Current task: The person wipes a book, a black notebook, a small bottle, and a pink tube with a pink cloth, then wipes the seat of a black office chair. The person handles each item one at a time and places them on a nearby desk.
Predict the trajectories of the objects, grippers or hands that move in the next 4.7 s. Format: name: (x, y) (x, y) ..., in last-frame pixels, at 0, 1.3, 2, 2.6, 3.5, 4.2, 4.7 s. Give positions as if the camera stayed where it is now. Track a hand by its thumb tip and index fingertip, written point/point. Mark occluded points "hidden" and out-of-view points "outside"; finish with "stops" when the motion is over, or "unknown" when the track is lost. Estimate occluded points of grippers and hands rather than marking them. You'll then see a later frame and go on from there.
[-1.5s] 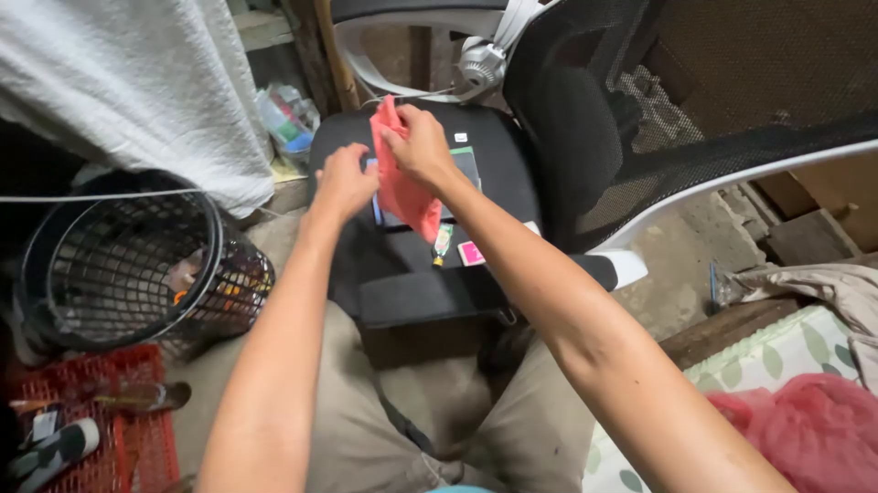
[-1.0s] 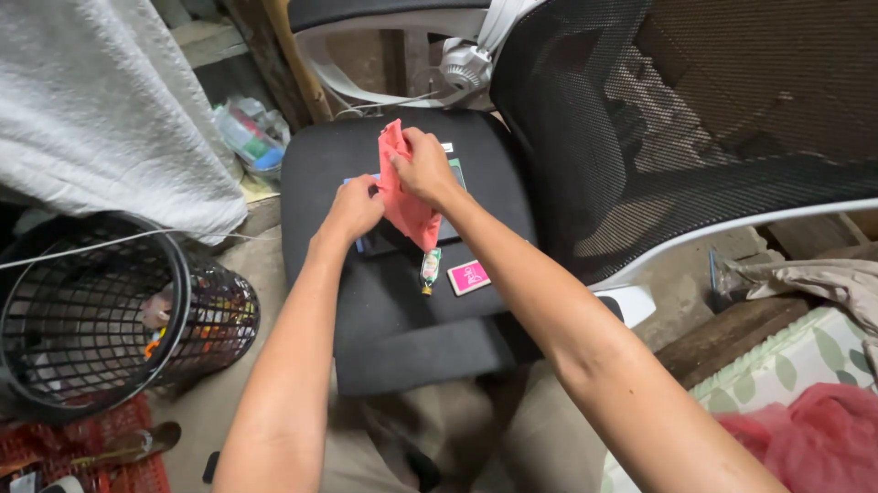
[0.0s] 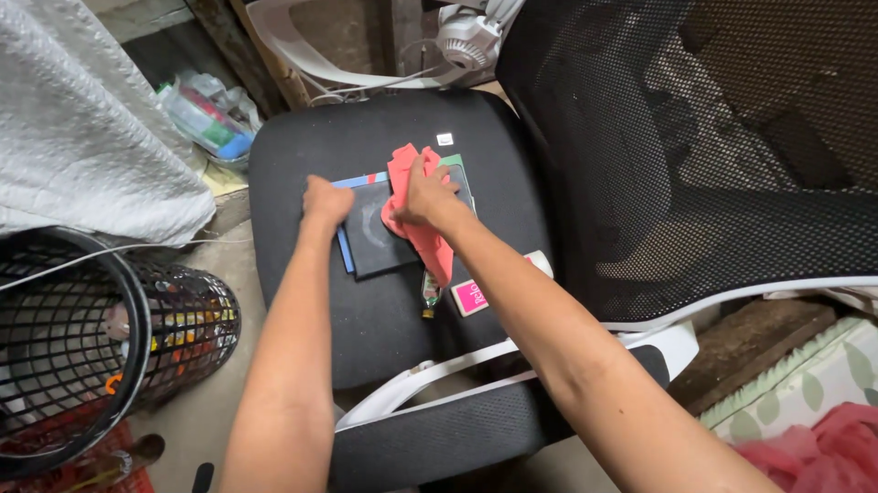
pink cloth: (418, 216) (411, 198) (227, 260) (39, 365) outside outside outside
blue and green New Testament book: (399, 212) (304, 197) outside outside outside outside outside
left hand: (341, 194)/(320, 184) (260, 137)/(253, 135) (45, 217)/(53, 189) outside outside outside outside
right hand: (385, 220)/(422, 158) (402, 197)/(407, 141) (137, 270)/(92, 157) outside outside outside outside

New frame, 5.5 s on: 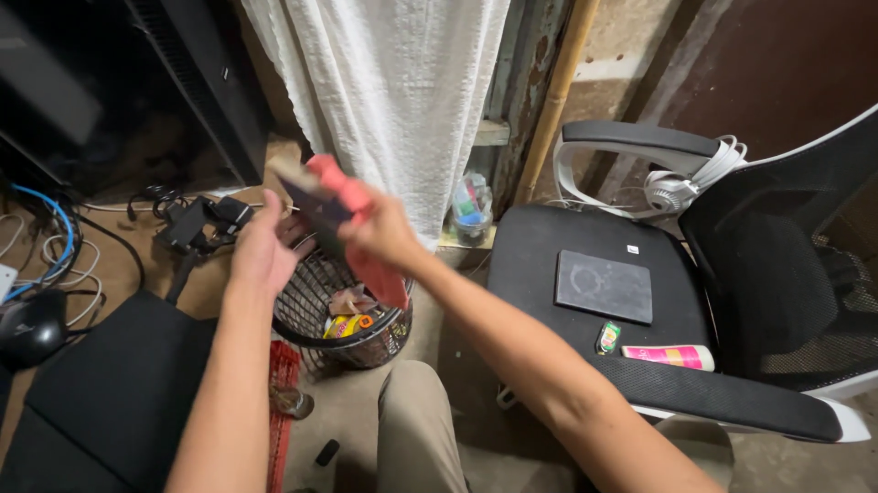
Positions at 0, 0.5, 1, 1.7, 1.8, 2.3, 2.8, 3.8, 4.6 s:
pink cloth: (361, 226) (404, 220) (304, 243) (328, 191) (348, 175) (369, 190) (318, 209) (336, 208) (306, 230)
blue and green New Testament book: (320, 212) (338, 245) (326, 235) (333, 255) (343, 250) (348, 250) (339, 270) (358, 274) (323, 225)
left hand: (271, 181)/(288, 199) (328, 246)/(330, 232) (309, 214)/(310, 215) (311, 222)/(310, 213) (315, 219)/(314, 211) (298, 250)/(280, 229) (328, 243)/(308, 218) (336, 228)/(322, 214) (288, 194)/(286, 204)
right hand: (329, 233)/(333, 192) (360, 187)/(369, 173) (313, 274)/(296, 241) (333, 208)/(327, 181) (346, 186)/(336, 171) (360, 234)/(359, 209) (334, 248)/(315, 207) (334, 248)/(322, 206) (334, 257)/(308, 216)

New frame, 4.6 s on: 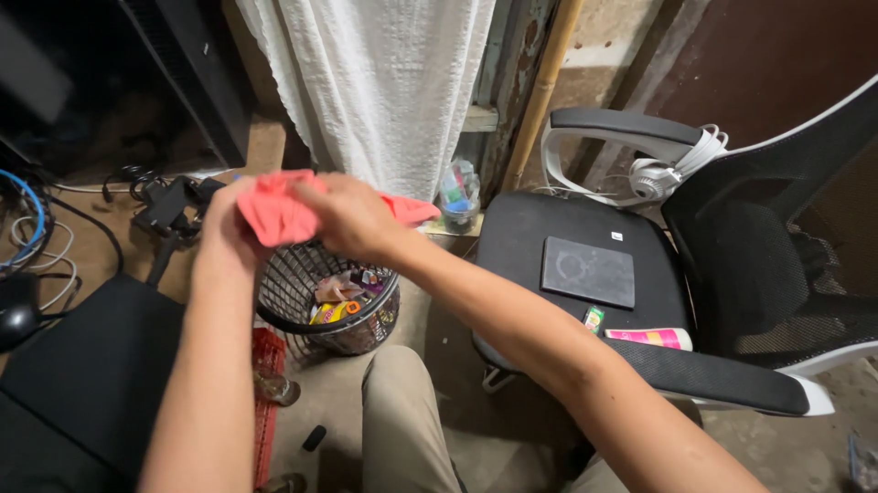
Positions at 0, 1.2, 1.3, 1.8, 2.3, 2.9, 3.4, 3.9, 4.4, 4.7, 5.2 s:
pink cloth: (291, 210) (291, 220) (290, 193) (339, 183) (390, 203) (320, 186) (355, 150) (288, 180) (295, 176) (317, 220) (320, 214)
blue and green New Testament book: (309, 205) (331, 202) (329, 203) (314, 191) (295, 200) (282, 188) (322, 203) (319, 216) (305, 228) (277, 207) (288, 166)
left hand: (272, 172)/(270, 183) (269, 192)/(273, 195) (280, 184)/(281, 176) (256, 178)/(260, 175) (228, 189)/(228, 181) (217, 150)/(255, 168) (307, 194)/(306, 194) (307, 193)/(308, 184) (276, 200)/(285, 201) (256, 186)/(258, 191) (304, 174)/(305, 179)
right hand: (320, 238)/(293, 196) (307, 251)/(277, 218) (309, 220)/(286, 189) (341, 209)/(338, 175) (355, 195)/(362, 170) (335, 214)/(318, 176) (308, 191)/(319, 182) (292, 200)/(267, 173) (310, 192)/(294, 164) (296, 249)/(303, 212) (312, 245)/(314, 212)

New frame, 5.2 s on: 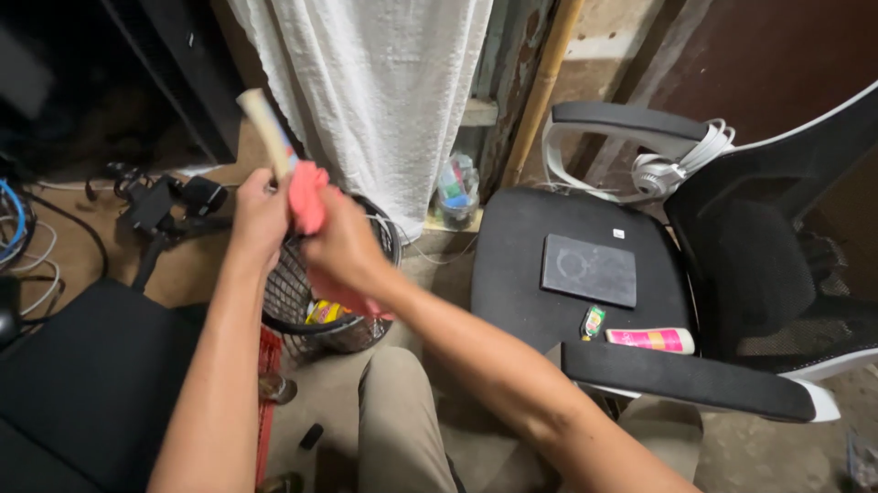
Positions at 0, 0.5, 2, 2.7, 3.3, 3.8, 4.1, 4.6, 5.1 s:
pink cloth: (313, 212) (381, 232) (289, 205) (362, 237) (285, 296) (227, 332) (241, 349) (313, 277) (510, 244)
blue and green New Testament book: (279, 162) (286, 210) (276, 210) (258, 231) (166, 296) (117, 358) (129, 367) (147, 372) (147, 372)
left hand: (295, 170)/(298, 175) (265, 204)/(262, 197) (236, 196)/(245, 189) (222, 223)/(208, 228) (156, 294)/(122, 306) (75, 379)/(34, 401) (87, 398)/(23, 415) (245, 257)/(222, 240) (459, 209)/(457, 201)
right hand: (304, 245)/(306, 210) (358, 222)/(352, 204) (303, 231)/(283, 199) (315, 228)/(322, 215) (228, 304)/(234, 274) (174, 344)/(167, 316) (193, 346)/(188, 325) (277, 259)/(273, 232) (497, 219)/(496, 201)

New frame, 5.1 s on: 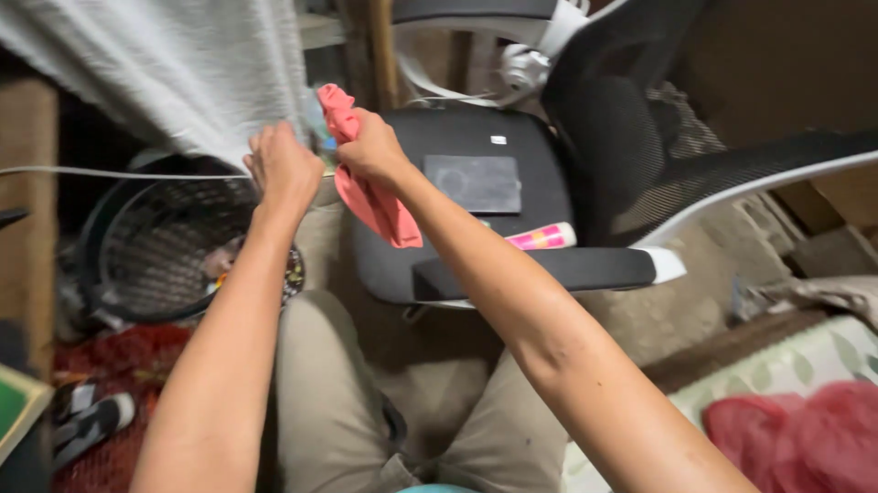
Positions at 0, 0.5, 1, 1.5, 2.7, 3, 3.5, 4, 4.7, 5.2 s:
pink cloth: (365, 178) (444, 163) (469, 164) (484, 182) (475, 174) (452, 158) (379, 152) (291, 146) (179, 149) (174, 163)
black notebook: (472, 183) (472, 183) (472, 183) (461, 188) (450, 173) (422, 159) (343, 147) (279, 151) (202, 167) (202, 170)
left hand: (297, 150)/(294, 142) (400, 139)/(396, 132) (420, 150)/(420, 144) (452, 182)/(448, 164) (446, 167)/(432, 168) (410, 141)/(396, 152) (327, 137)/(319, 152) (264, 141)/(267, 155) (189, 162)/(196, 156) (178, 172)/(189, 166)
right hand: (341, 153)/(337, 132) (431, 138)/(431, 123) (456, 143)/(459, 129) (470, 161)/(473, 149) (461, 157)/(465, 145) (437, 136)/(442, 121) (350, 129)/(348, 108) (263, 137)/(274, 105) (183, 161)/(164, 141) (183, 182)/(173, 167)

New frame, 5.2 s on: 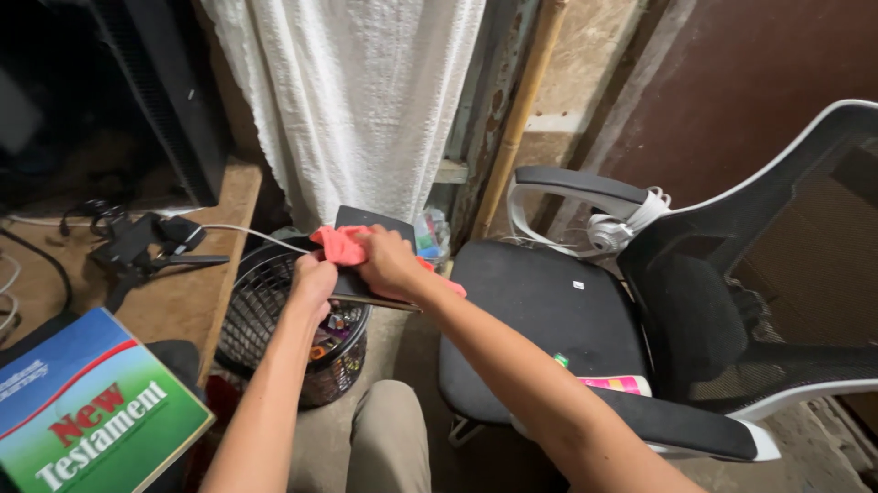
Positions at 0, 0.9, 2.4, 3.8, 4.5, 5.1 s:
pink cloth: (354, 249) (341, 246) (345, 228) (359, 223) (328, 253) (356, 216)
black notebook: (372, 259) (356, 249) (352, 249) (341, 236) (368, 231) (345, 239)
left hand: (339, 255)/(345, 252) (320, 238)/(324, 247) (312, 236)/(315, 241) (304, 204)/(327, 222) (315, 225)/(324, 233) (308, 213)/(322, 235)
right hand: (356, 265)/(350, 252) (349, 265)/(335, 252) (353, 248)/(346, 228) (367, 263)/(356, 227) (333, 291)/(326, 266) (359, 241)/(351, 214)

